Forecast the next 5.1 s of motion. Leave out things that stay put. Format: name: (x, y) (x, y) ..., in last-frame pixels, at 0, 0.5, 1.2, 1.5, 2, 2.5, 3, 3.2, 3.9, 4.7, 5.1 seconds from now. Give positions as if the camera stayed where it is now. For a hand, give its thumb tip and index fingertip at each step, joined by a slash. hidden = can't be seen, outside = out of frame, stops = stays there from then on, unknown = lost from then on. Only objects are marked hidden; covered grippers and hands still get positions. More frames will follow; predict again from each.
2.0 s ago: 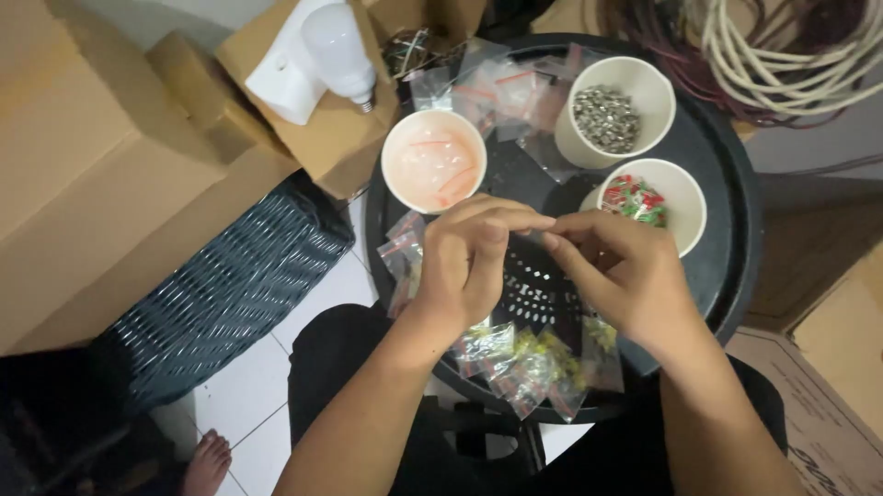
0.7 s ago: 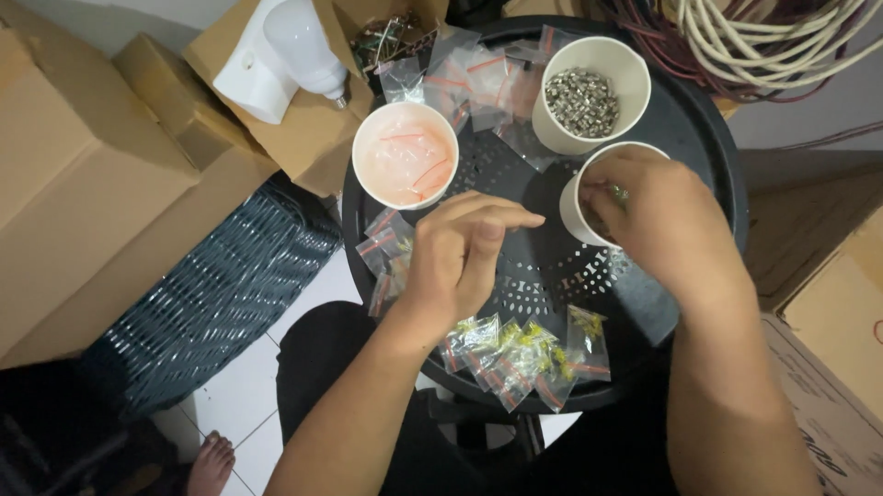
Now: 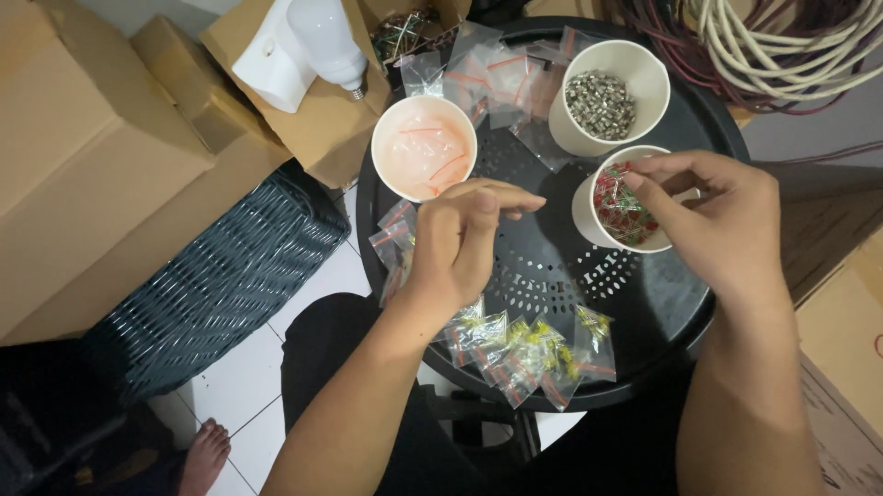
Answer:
green LED: hidden (489, 215) (540, 196) hidden hidden hidden hidden hidden hidden hidden hidden
left hand: (491, 194)/(540, 202) (532, 196)/(543, 193) (519, 194)/(536, 183) (504, 218)/(515, 209) (449, 243)/(484, 238) (459, 244)/(483, 248) (456, 244)/(488, 239) (489, 237)/(487, 258) (522, 227)/(511, 237) (545, 226)/(540, 217) (546, 226)/(542, 218)
right hand: (631, 177)/(635, 174) (643, 170)/(638, 154) (608, 189)/(619, 160) (641, 162)/(653, 154) (640, 161)/(646, 158) (637, 161)/(644, 159) (640, 169)/(641, 164) (604, 198)/(604, 183) (613, 192)/(625, 209) (615, 191)/(622, 187) (628, 196)/(626, 176)

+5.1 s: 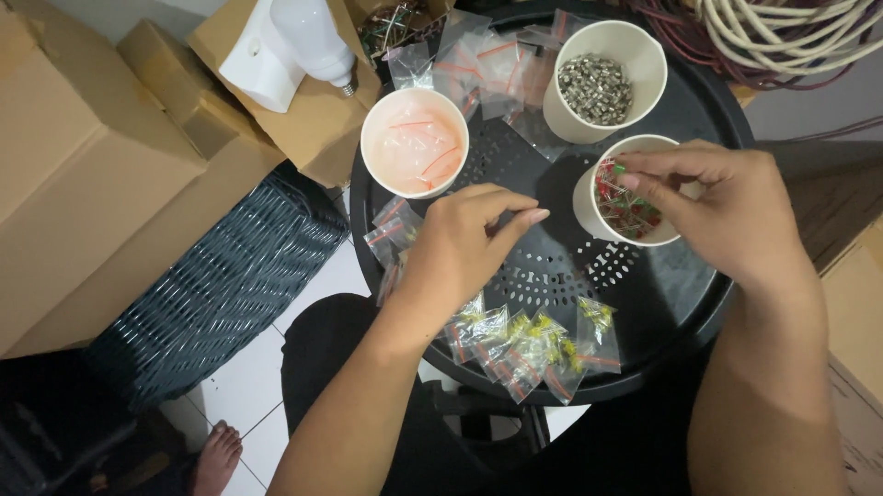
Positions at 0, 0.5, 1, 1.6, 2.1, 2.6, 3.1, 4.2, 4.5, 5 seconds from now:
green LED: (621, 169) (569, 206) (535, 192) hidden hidden hidden hidden hidden hidden hidden
green LED: hidden hidden hidden hidden hidden (577, 185) (555, 198) hidden hidden hidden
left hand: (542, 218)/(538, 209) (556, 209)/(559, 194) (522, 189)/(521, 189) (461, 233)/(481, 242) (490, 237)/(481, 255) (547, 209)/(549, 188) (545, 207)/(547, 191) (505, 225)/(503, 234) (510, 231)/(507, 235) (503, 242)/(504, 242)
right hand: (626, 184)/(623, 163) (587, 219)/(601, 124) (621, 167)/(636, 119) (648, 143)/(647, 131) (642, 147)/(640, 140) (590, 198)/(584, 163) (574, 216)/(574, 155) (637, 153)/(646, 118) (639, 153)/(648, 120) (629, 205)/(601, 196)

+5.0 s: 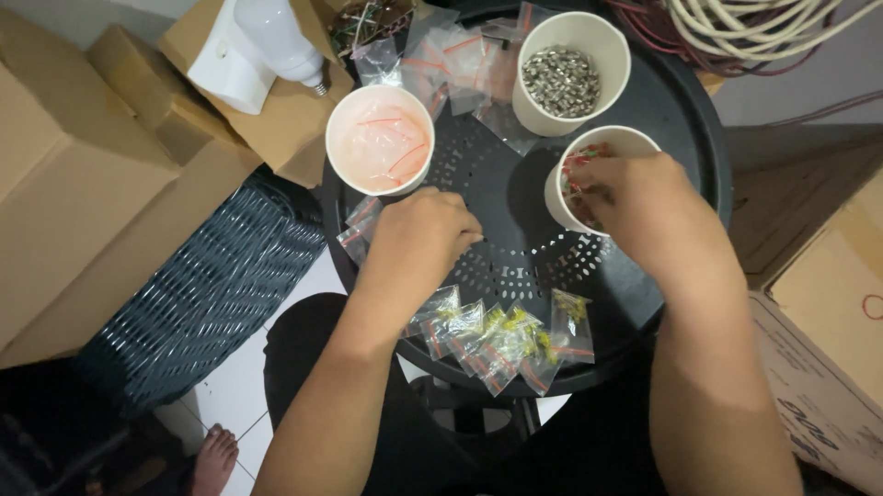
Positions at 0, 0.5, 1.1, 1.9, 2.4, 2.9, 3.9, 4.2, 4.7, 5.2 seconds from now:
green LED: hidden hidden hidden (602, 169) (594, 166) (552, 187) (570, 170) (539, 170) hidden hidden
left hand: (474, 237)/(476, 237) (524, 201)/(526, 199) (517, 193)/(517, 194) (522, 205)/(525, 202) (521, 201)/(524, 200) (532, 199)/(533, 171) (532, 175)/(537, 162) (532, 177)/(532, 167) (483, 218)/(499, 212) (479, 230)/(475, 244)
right hand: (596, 196)/(569, 188) (596, 200)/(590, 187) (580, 195)/(577, 173) (604, 180)/(602, 160) (598, 177)/(604, 149) (570, 198)/(562, 161) (560, 188)/(595, 127) (556, 185)/(570, 128) (600, 153)/(615, 116) (610, 135)/(616, 117)

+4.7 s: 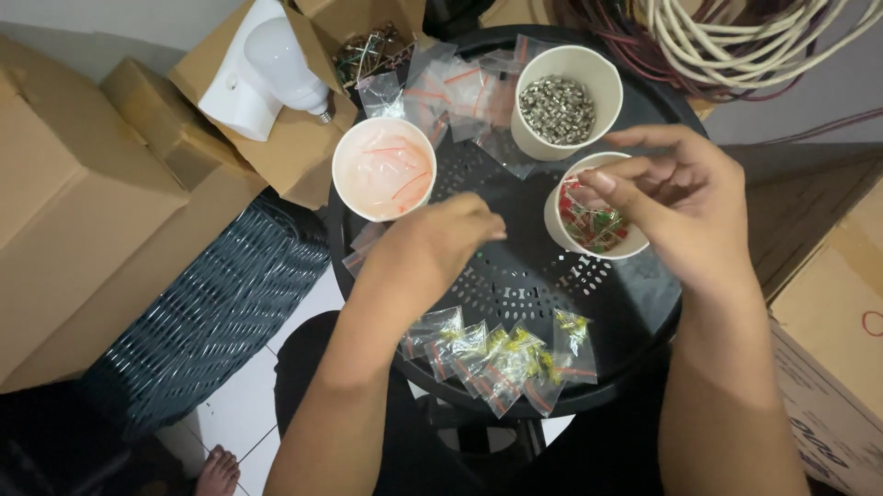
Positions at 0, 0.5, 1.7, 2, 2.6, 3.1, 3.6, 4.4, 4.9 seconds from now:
green LED: hidden hidden hidden hidden hidden hidden (584, 191) (599, 185) (541, 220)
left hand: (483, 242)/(498, 236) (479, 252)/(475, 266) (466, 264)/(454, 272) (489, 269)/(457, 269) (523, 245)/(520, 223) (526, 231)/(523, 214) (522, 238)/(523, 212) (530, 236)/(528, 214) (534, 222)/(536, 214)
right hand: (594, 180)/(607, 146) (602, 163)/(608, 145) (591, 205)/(606, 232) (590, 206)/(605, 238) (587, 216)/(586, 207) (577, 216)/(584, 202) (586, 202)/(577, 183) (604, 199)/(599, 174) (554, 230)/(565, 197)

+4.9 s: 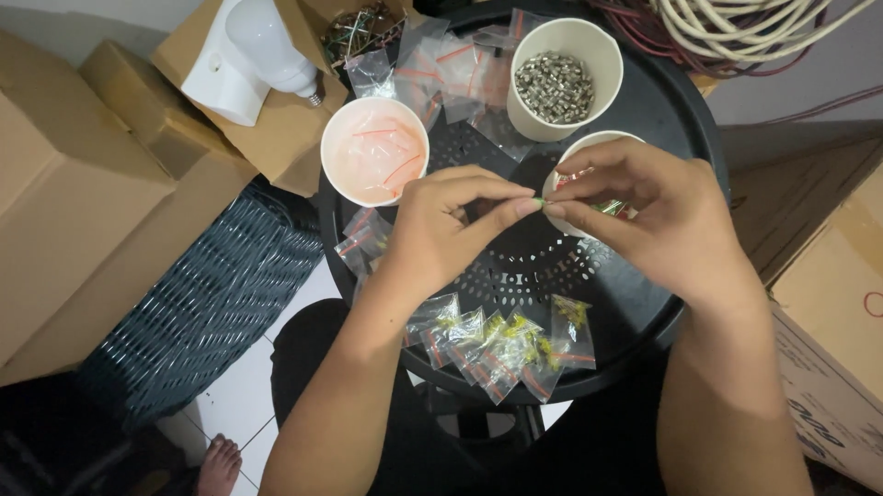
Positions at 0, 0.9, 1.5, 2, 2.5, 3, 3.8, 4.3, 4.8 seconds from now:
green LED: hidden hidden hidden hidden hidden hidden (548, 197) (544, 192) (526, 214)
left hand: (532, 206)/(535, 198) (482, 245)/(472, 260) (491, 251)/(471, 269) (499, 250)/(488, 255) (504, 245)/(493, 247) (530, 219)/(528, 202) (546, 212)/(541, 205) (542, 206)/(542, 203) (512, 218)/(500, 230)
right hand: (553, 214)/(564, 180) (578, 164)/(598, 128) (603, 173)/(605, 162) (612, 204)/(580, 169) (589, 192)/(571, 178) (596, 163)/(592, 157) (561, 175)/(566, 170) (558, 180)/(571, 176) (652, 116)/(650, 101)

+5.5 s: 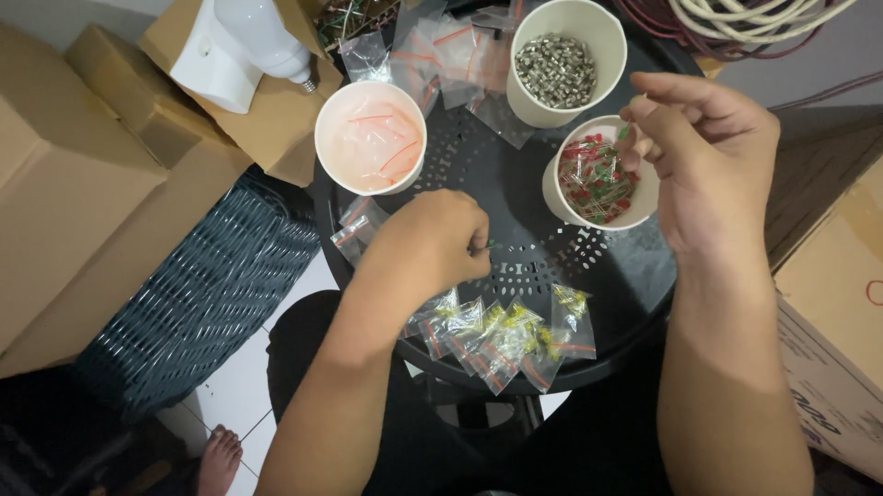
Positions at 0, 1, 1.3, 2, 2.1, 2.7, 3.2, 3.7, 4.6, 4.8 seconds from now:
green LED: (624, 134) (591, 136) (542, 168) (498, 244) hidden hidden hidden hidden hidden hidden
left hand: (470, 253)/(448, 257) (535, 197)/(526, 174) (531, 183)/(526, 157) (494, 238)/(487, 242) (496, 240)/(482, 247) (515, 246)/(494, 258) (519, 230)/(506, 227) (514, 228)/(501, 225) stops
right hand: (638, 101)/(637, 83) (616, 110)/(619, 104) (565, 160)/(569, 149) (587, 126)/(580, 122) (585, 125)/(581, 121) (592, 119)/(585, 118) (574, 159)/(573, 156) (585, 176)/(566, 160) (585, 178)/(593, 199) (586, 181)/(590, 199)

